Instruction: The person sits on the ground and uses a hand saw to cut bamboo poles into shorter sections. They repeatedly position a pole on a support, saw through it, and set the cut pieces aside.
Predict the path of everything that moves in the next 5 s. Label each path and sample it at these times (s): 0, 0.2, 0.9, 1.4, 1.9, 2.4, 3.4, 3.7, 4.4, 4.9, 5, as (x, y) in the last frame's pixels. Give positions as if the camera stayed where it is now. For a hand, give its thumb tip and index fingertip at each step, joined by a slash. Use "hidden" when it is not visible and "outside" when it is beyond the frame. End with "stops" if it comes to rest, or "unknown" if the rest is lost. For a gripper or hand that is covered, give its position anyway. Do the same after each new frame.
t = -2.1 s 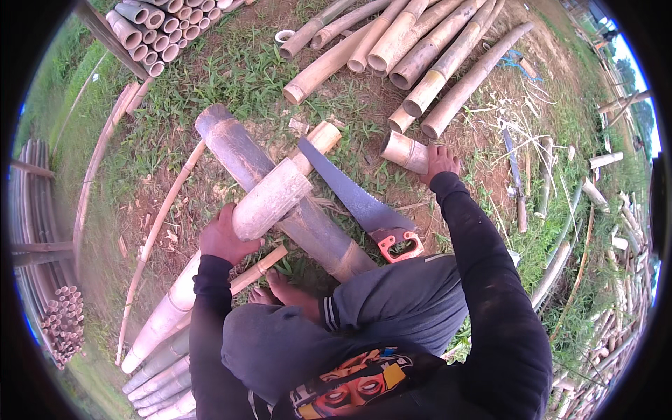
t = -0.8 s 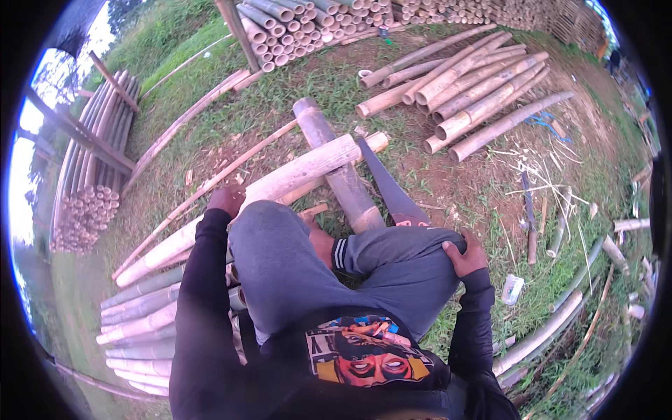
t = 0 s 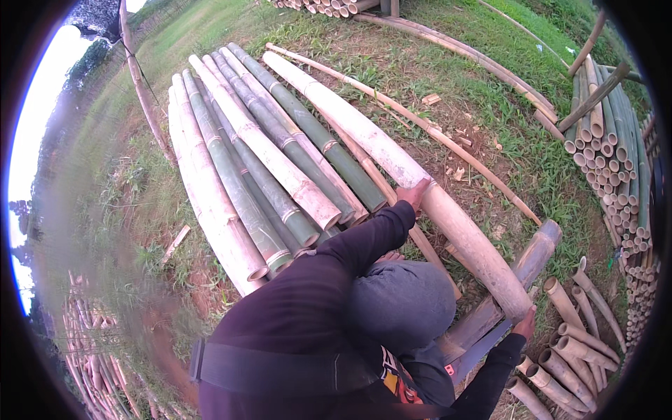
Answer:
thick pale bamboo pole: (404, 168) (397, 166) (362, 148) (226, 139) (245, 154) (298, 147) stops
long tan bamboo pole: (580, 353) (580, 353) (580, 353) (580, 353) (580, 353) (580, 353) (581, 350) (579, 356) (574, 323) (552, 292) (540, 285)
left hand: (426, 178)/(410, 186) (422, 175)/(414, 181) (391, 154)/(391, 157) (242, 103)/(237, 113) (281, 157)/(269, 137) (331, 408)/(457, 388) (469, 275)/(487, 259) (470, 280)/(488, 264) (457, 246)/(484, 219) (378, 173)/(394, 158) (374, 175)/(395, 161)
right hand: (535, 309)/(529, 310) (534, 310)/(530, 310) (546, 321)/(548, 313) (358, 307)/(371, 280) (451, 330)/(461, 322) (455, 315)/(457, 316) (565, 332)/(551, 338) (558, 349)/(553, 343) (461, 285)/(453, 281) (514, 287)/(503, 289) (517, 282)/(506, 284)

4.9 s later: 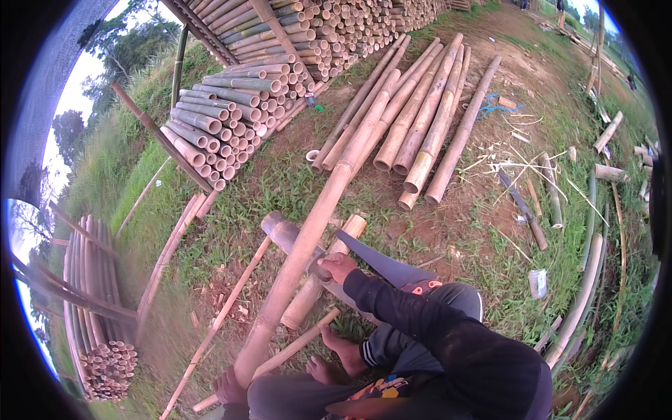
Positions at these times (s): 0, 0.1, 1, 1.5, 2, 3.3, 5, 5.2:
long tan bamboo pole: (323, 208) (323, 219) (266, 309) (255, 325) (255, 325) (253, 341) stops
long thin bamboo measuring strip: (218, 318) (218, 318) (218, 318) (218, 318) (218, 318) (209, 288) (259, 332) (260, 332)
left hand: (243, 380)/(229, 369) (249, 380)/(235, 366) (222, 372)/(216, 373) (224, 347)/(237, 337) (206, 369)/(209, 378) (201, 303)/(200, 297) (304, 303)/(294, 301) (303, 301)/(294, 299)
right hand: (317, 261)/(323, 269) (316, 254)/(324, 261) (344, 222)/(341, 226) (351, 269)/(342, 265) (346, 258)/(348, 266) (336, 266)/(326, 255) (365, 241)/(350, 234) (360, 239)/(348, 232)

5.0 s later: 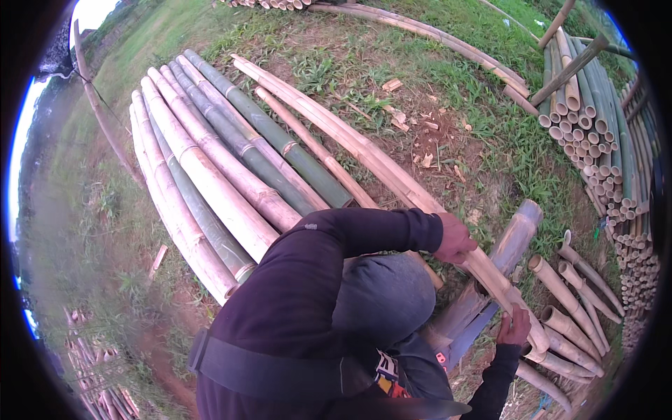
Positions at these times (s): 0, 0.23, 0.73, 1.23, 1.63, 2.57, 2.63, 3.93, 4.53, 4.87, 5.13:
long tan bamboo pole: (404, 189) (404, 189) (407, 188) (435, 221) (454, 242) (455, 235) (457, 236) (456, 235) (456, 235) (450, 224) (455, 222)
long thin bamboo measuring strip: (399, 174) (399, 175) (404, 176) (438, 204) (450, 220) (448, 215) (451, 215) (448, 211) (440, 175) (433, 135) (416, 122)
hand saw with orange handle: (464, 339) (464, 339) (464, 339) (464, 339) (464, 339) (451, 365) (455, 369) (489, 392) outside outside outside
left hand: (462, 264)/(461, 246) (463, 262)/(463, 245) (468, 256)/(465, 243) (468, 249)/(473, 236) (461, 246)/(466, 234) (459, 236)/(464, 226) (460, 237)/(465, 226) (461, 237)/(465, 224) (452, 197)/(460, 186) (439, 214)/(462, 188) (429, 213)/(456, 199)
right hand: (505, 317)/(514, 304) (507, 313)/(516, 301) (512, 308)/(517, 298) (507, 325)/(523, 317) (419, 381)/(427, 375) (378, 404)/(387, 403) (386, 409)/(388, 408) (438, 419)/(446, 411) outside outside outside

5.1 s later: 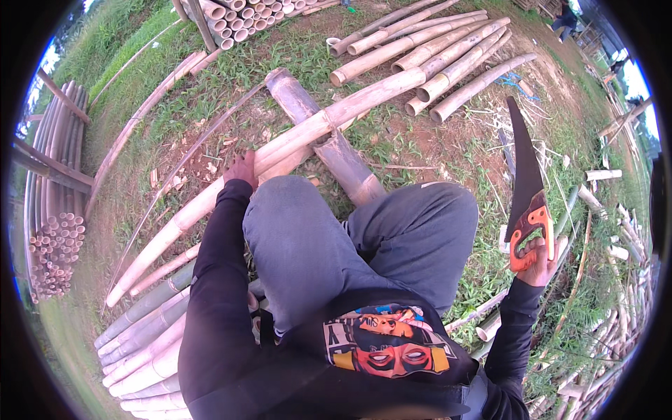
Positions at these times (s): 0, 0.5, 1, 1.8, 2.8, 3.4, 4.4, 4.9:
long tan bamboo pole: (265, 157) (245, 172) (250, 167) (264, 163) (261, 164) stops
hand saw with orange handle: (528, 187) (501, 127) (387, 127) (375, 127) (353, 107) (365, 122) (347, 100) (348, 101)
left hand: (254, 180)/(248, 152) (234, 195)/(227, 165) (316, 128)/(309, 116) (341, 114)/(323, 115) (337, 111)/(324, 111) (288, 165)/(274, 150) stops
right hand: (544, 238)/(544, 228) (540, 177)/(538, 163) (418, 166)/(420, 152) (407, 189)/(415, 168) (381, 146)/(382, 128) (402, 172)/(406, 151) (376, 131)/(379, 116) (381, 133)/(384, 119)

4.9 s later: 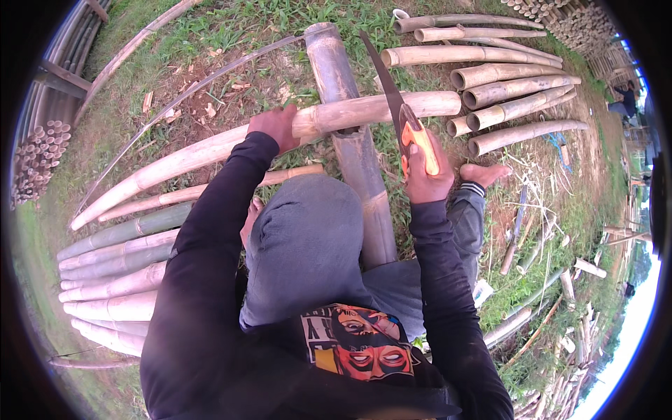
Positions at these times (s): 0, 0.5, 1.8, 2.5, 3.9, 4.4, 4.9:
hand saw with orange handle: (396, 105) (400, 120) (399, 113) (418, 189) (414, 145) (395, 97) (396, 99)
right hand: (417, 158)/(427, 143) (416, 170)/(428, 154) (417, 172)/(427, 155) (432, 246)/(443, 224) (442, 204)/(444, 197) (422, 133)/(428, 129) (419, 138)/(425, 137)

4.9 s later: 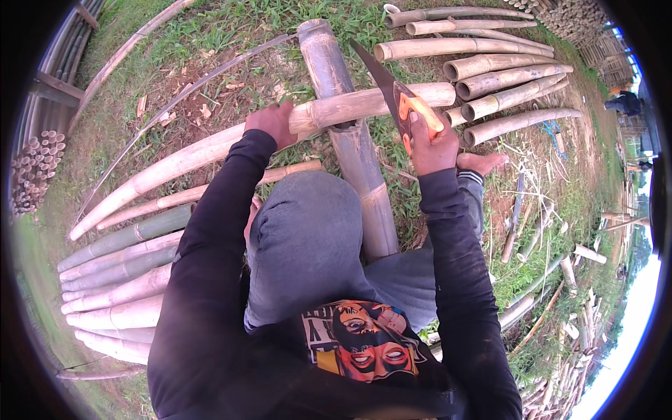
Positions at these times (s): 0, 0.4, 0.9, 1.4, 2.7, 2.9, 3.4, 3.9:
hand saw with orange handle: (392, 91) (404, 133) (413, 165) (416, 184) (391, 94) (404, 136) (394, 105) (391, 96)
right hand: (417, 129)/(421, 128) (425, 184)/(428, 178) (432, 218)/(434, 208) (432, 250)/(435, 238) (410, 142)/(414, 141) (422, 191)/(425, 188) (413, 155)/(417, 155) (412, 143)/(415, 142)

